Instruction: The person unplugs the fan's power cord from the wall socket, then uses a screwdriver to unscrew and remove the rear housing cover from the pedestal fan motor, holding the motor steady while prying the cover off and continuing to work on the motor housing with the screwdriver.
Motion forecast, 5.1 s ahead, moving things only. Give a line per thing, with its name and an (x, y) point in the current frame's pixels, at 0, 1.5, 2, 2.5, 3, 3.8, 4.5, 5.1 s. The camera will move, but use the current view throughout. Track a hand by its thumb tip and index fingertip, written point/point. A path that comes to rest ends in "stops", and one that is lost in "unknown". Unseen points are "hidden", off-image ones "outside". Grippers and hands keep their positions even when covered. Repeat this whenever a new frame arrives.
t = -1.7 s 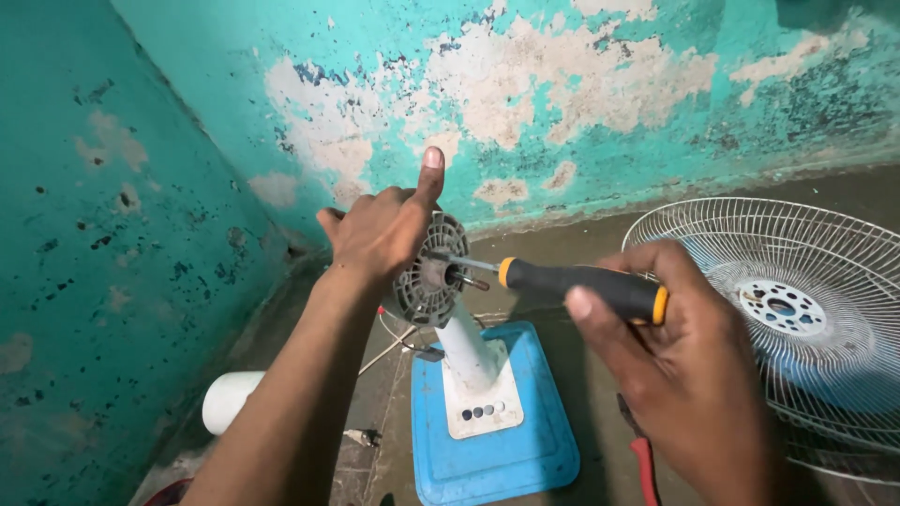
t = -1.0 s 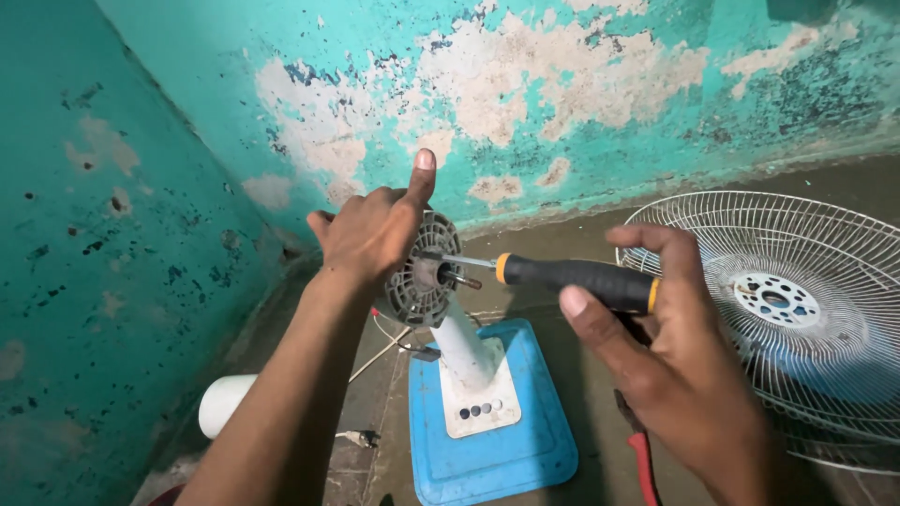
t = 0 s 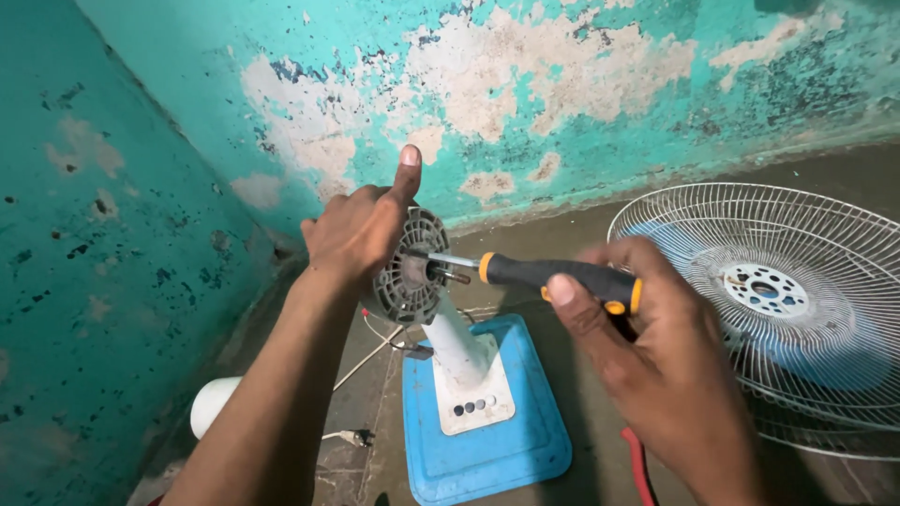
black and orange screwdriver: (532, 273) (586, 300) hidden hidden hidden hidden hidden hidden
round slotted motor cover: (411, 267) (398, 278) (399, 281) (394, 278) (453, 270) (402, 265) (387, 258) (389, 263)
fan motor on white stand with blue base: (457, 350) (452, 347) (446, 342) (420, 343) (418, 351) (416, 356) (418, 332) (418, 328)
left hand: (412, 157)/(395, 210) (408, 188)/(426, 224) (409, 171)/(425, 222) (396, 162)/(421, 218) (341, 142)/(405, 192) (344, 144)/(400, 198) (341, 138)/(412, 196) (343, 134)/(409, 196)
right hand: (564, 297)/(584, 278) (551, 306)/(561, 309) (495, 389)/(523, 347) (351, 322)/(439, 228) (415, 322)/(497, 226) (367, 316)/(439, 220) (349, 313)/(427, 217) (346, 313)/(431, 224)

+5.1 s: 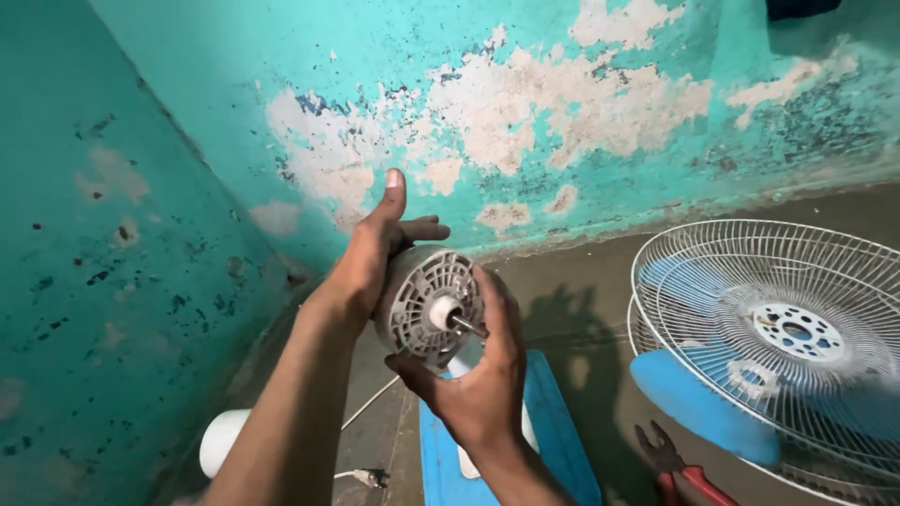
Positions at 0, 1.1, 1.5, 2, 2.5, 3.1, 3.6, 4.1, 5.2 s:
black and orange screwdriver: hidden hidden hidden hidden hidden hidden hidden (452, 499) (564, 291)
fan motor on white stand with blue base: (464, 377) (462, 382) (463, 380) (471, 378) (475, 382) (472, 385) (472, 397) (482, 386) (472, 392)
left hand: (390, 177)/(445, 234) (413, 206)/(429, 236) (403, 230)/(403, 248) (377, 251)/(361, 266) (418, 308)/(382, 260) (418, 300)/(380, 259) (420, 294)/(387, 264) stops
right hand: (388, 359)/(476, 268) (376, 354)/(463, 267) (376, 352)/(457, 266) (377, 354)/(461, 265) (385, 339)/(488, 269) (388, 342)/(497, 271) unknown

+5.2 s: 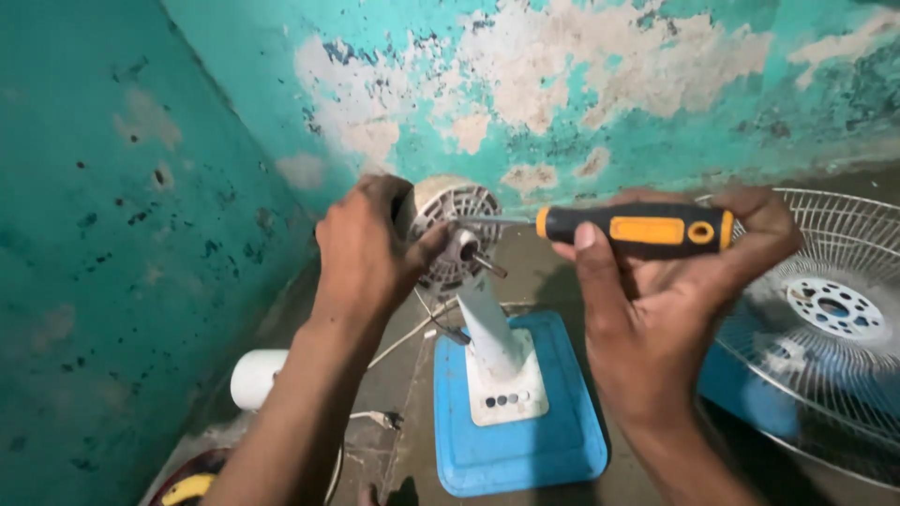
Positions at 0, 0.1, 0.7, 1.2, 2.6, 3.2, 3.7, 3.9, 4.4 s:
black and orange screwdriver: (591, 226) (592, 234) (593, 259) (555, 289) (562, 268) (572, 249) stops
fan motor on white stand with blue base: (491, 335) (494, 335) (483, 336) (493, 337) (501, 324) stops
left hand: (446, 235)/(409, 205) (445, 234)/(408, 203) (447, 235)/(412, 203) (453, 238)/(420, 214) (425, 219)/(396, 196) (433, 223)/(402, 198) (434, 221)/(399, 196) (432, 222)/(401, 199) (432, 228)/(397, 204)
right hand: (592, 234)/(707, 203) (598, 235)/(698, 211) (597, 264)/(654, 248) (565, 322)/(590, 289) (596, 284)/(623, 273) (606, 264)/(632, 244) (618, 263)/(627, 249) (609, 267)/(621, 228) (602, 270)/(613, 244)

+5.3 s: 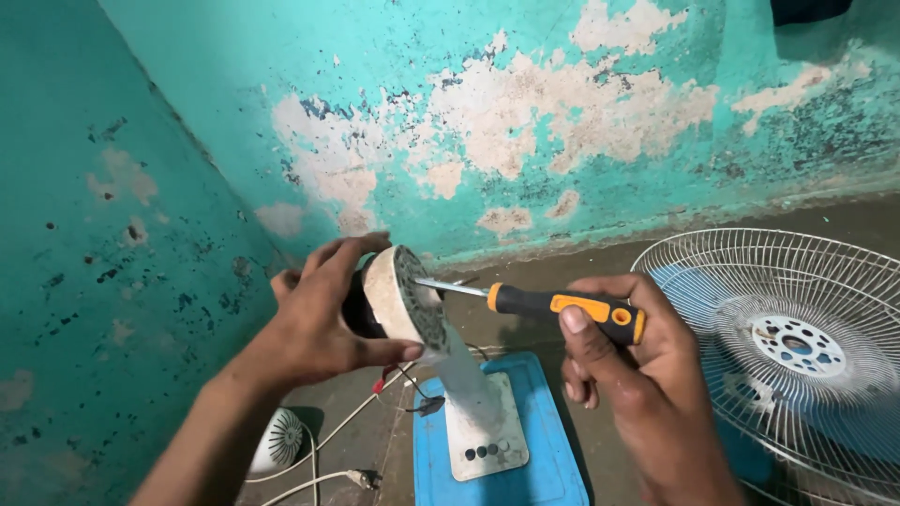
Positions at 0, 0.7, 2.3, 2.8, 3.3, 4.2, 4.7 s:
black and orange screwdriver: (532, 302) (558, 267) hidden hidden hidden outside outside
round slotted motor cover: (408, 302) (414, 299) (453, 443) (453, 443) (453, 443) (447, 486) (486, 472)
fan motor on white stand with blue base: (468, 384) (465, 383) (438, 436) (437, 393) (440, 419) outside outside
left hand: (415, 363)/(391, 241) (401, 275)/(380, 250) (413, 213)/(375, 250) (484, 234)/(440, 280) (413, 216)/(419, 290) (400, 467)/(395, 406) (450, 450)/(485, 387)
right hand: (570, 315)/(571, 299) (627, 254)/(602, 256) (407, 373)/(423, 338) unknown

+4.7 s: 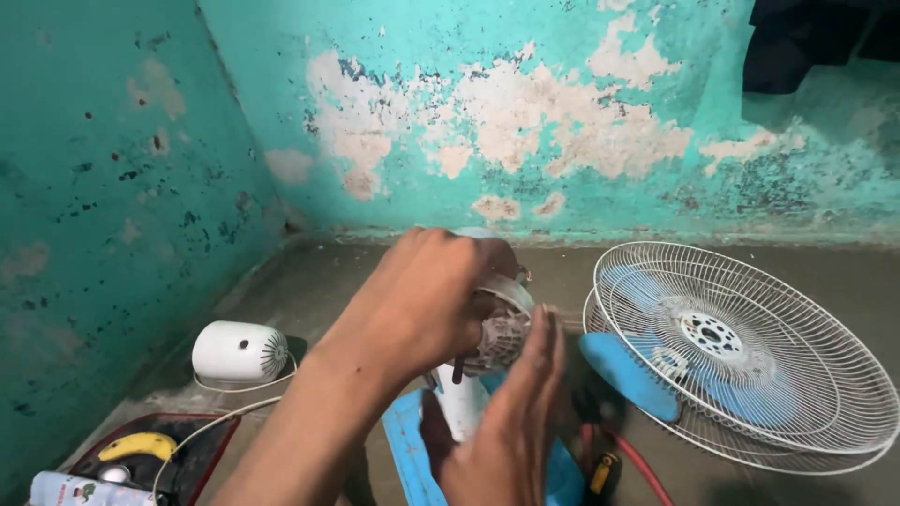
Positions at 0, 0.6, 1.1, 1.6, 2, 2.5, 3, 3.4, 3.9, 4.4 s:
round slotted motor cover: (499, 326) (474, 318) (479, 322) (482, 324) (480, 317) (501, 319) (495, 297) (493, 291) (484, 301) (475, 297)
fan motor on white stand with blue base: (461, 399) (461, 399) (461, 399) (474, 398) (466, 390) (452, 386) (442, 395) (438, 401) (445, 391) (448, 375)
left hand: (476, 311)/(507, 274) (463, 244)/(487, 240) (491, 282)/(466, 245) (449, 240)/(446, 238) (448, 257)/(477, 251) (443, 274)/(460, 242) (439, 287)/(432, 252) (440, 292)/(425, 254) (439, 288)/(428, 250) (434, 283)/(436, 247)
right hand: (432, 391)/(551, 312) (415, 361)/(546, 307) (428, 372)/(544, 296) (427, 362)/(529, 283) (430, 362)/(531, 279) (473, 378)/(540, 280) (532, 340)/(491, 263) (541, 316)/(519, 261) (522, 345)/(511, 275) (480, 351)/(497, 282)

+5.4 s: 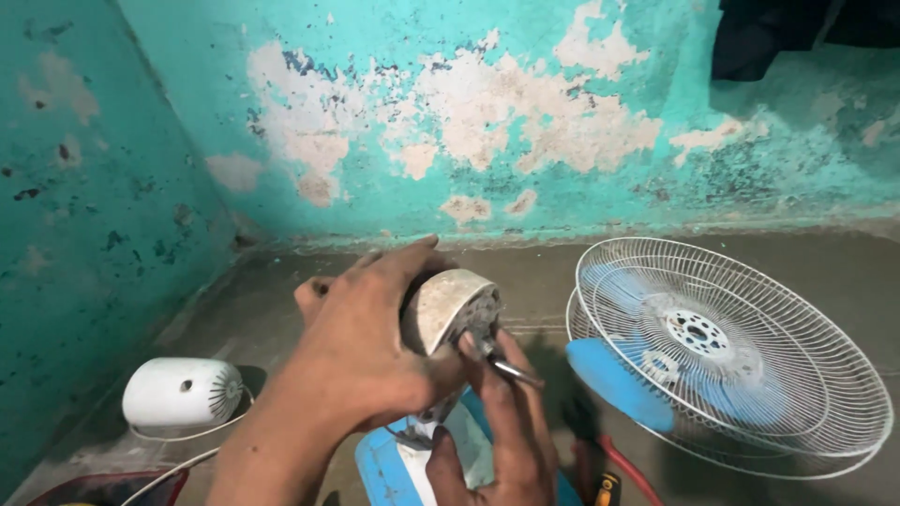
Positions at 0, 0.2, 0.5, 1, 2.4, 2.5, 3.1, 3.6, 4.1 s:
black and orange screwdriver: (606, 493) (606, 493) (606, 493) (602, 505) (507, 451) (503, 449) (604, 236) (520, 281) (523, 296)
round slotted motor cover: (453, 323) (444, 332) (444, 338) (451, 343) (435, 286) (429, 268) (415, 253) stops
fan motor on white stand with blue base: (439, 429) (441, 436) (459, 438) (454, 443) (452, 390) (445, 369) (426, 354) (425, 347) (434, 344)
left hand: (455, 361)/(440, 264) (453, 367)/(441, 270) (452, 365)/(456, 258) (452, 365)/(469, 271) (420, 304)/(452, 237) (415, 283)/(440, 220) (409, 261)/(423, 206) (402, 258)/(413, 200) (402, 263)/(418, 201)
right hand: (453, 434)/(472, 340) (453, 433)/(468, 339) (467, 440)/(504, 334) (580, 454)/(596, 449) unknown

